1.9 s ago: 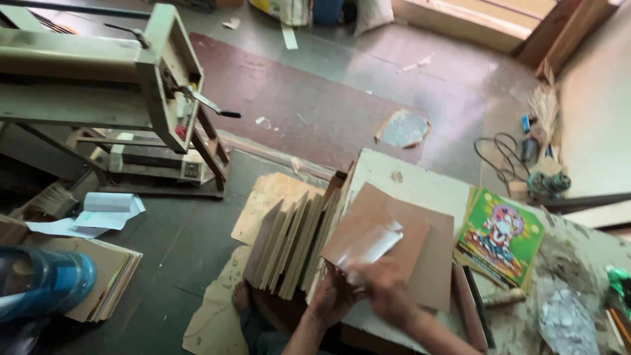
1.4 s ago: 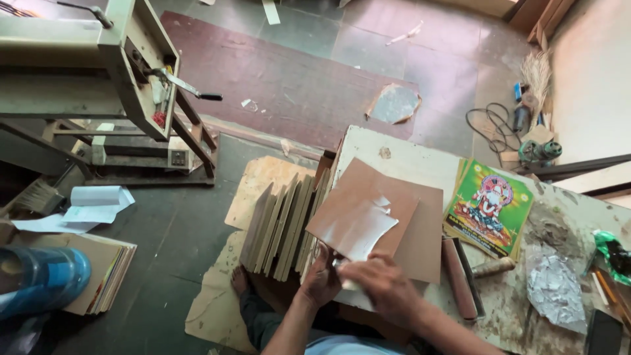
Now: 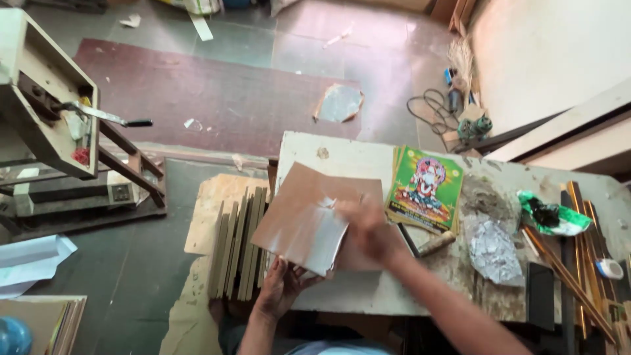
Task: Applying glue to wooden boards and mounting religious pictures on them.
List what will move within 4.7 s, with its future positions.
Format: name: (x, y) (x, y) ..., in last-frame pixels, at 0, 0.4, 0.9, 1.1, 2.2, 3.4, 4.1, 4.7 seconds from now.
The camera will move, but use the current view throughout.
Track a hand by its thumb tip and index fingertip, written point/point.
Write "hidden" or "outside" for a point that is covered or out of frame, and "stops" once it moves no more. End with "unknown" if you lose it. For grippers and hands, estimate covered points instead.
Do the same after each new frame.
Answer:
brown wooden board: (306, 219) (311, 219) (311, 219) (311, 225) (323, 225) (317, 220) stops
flat glue scraper: (342, 209) (327, 301) (336, 264) (357, 271) (274, 262) (332, 208) (334, 204) (344, 227)
left hand: (282, 258)/(296, 244) (281, 263)/(294, 248) (277, 257)/(291, 243) (280, 256)/(294, 243) (269, 256)/(295, 249) (267, 254)/(291, 251) (272, 258)/(301, 244) (273, 257)/(292, 239)
right hand: (347, 238)/(333, 231) (341, 299)/(320, 289) (340, 277)/(330, 264) (353, 284)/(351, 274) (292, 257)/(284, 249) (344, 217)/(335, 206) (343, 208)/(336, 198) (354, 253)/(336, 231)

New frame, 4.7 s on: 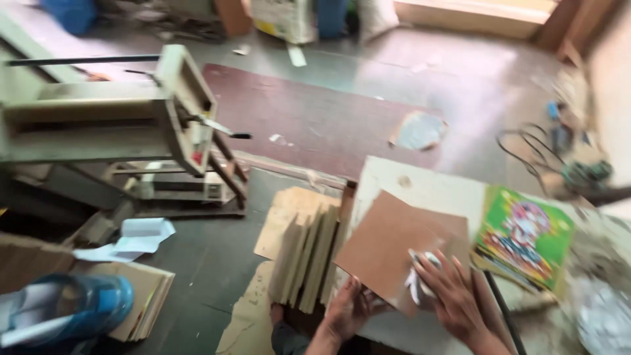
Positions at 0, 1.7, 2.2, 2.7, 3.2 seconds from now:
brown wooden board: (391, 250) (399, 248) (399, 251) (403, 259) (383, 259)
flat glue scraper: (426, 261) (411, 304) (479, 323) (562, 347) outside
left hand: (349, 276)/(369, 263) (352, 274)/(369, 265) (360, 284)/(367, 272) (378, 305)/(380, 303) (320, 293)/(323, 303)
right hand: (434, 291)/(417, 264) (428, 295)/(417, 283) unknown

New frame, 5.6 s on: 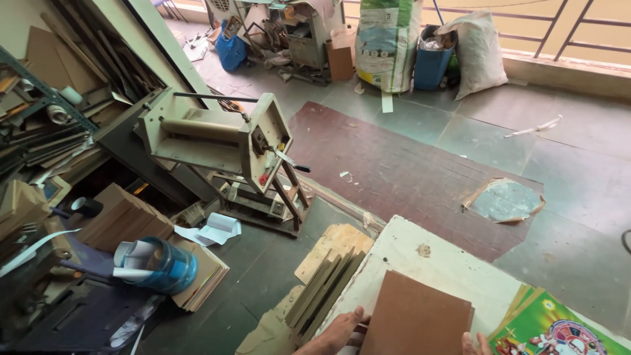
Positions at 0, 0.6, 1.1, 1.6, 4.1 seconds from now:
green religious picture: (552, 336) (552, 336) (552, 336) (552, 336) outside
left hand: (360, 308)/(375, 322) (343, 309)/(341, 301) (341, 299)/(339, 291) (326, 295)/(326, 289) outside/(405, 353)

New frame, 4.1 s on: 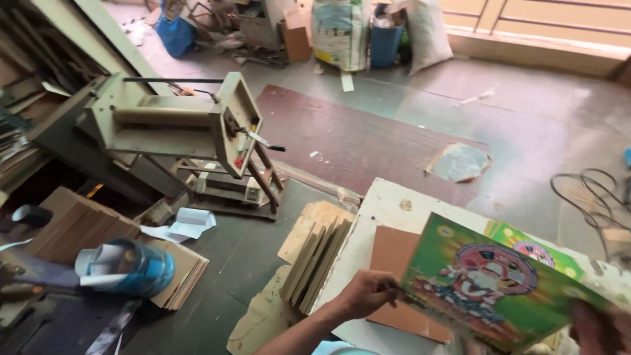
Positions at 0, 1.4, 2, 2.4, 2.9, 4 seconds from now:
green religious picture: (495, 285) (418, 267) (422, 271) (419, 261) stops
left hand: (402, 292)/(401, 287) (368, 285)/(365, 284) (369, 288)/(366, 287) (367, 277)/(364, 276) (368, 276)/(365, 276) (371, 273)/(367, 272)

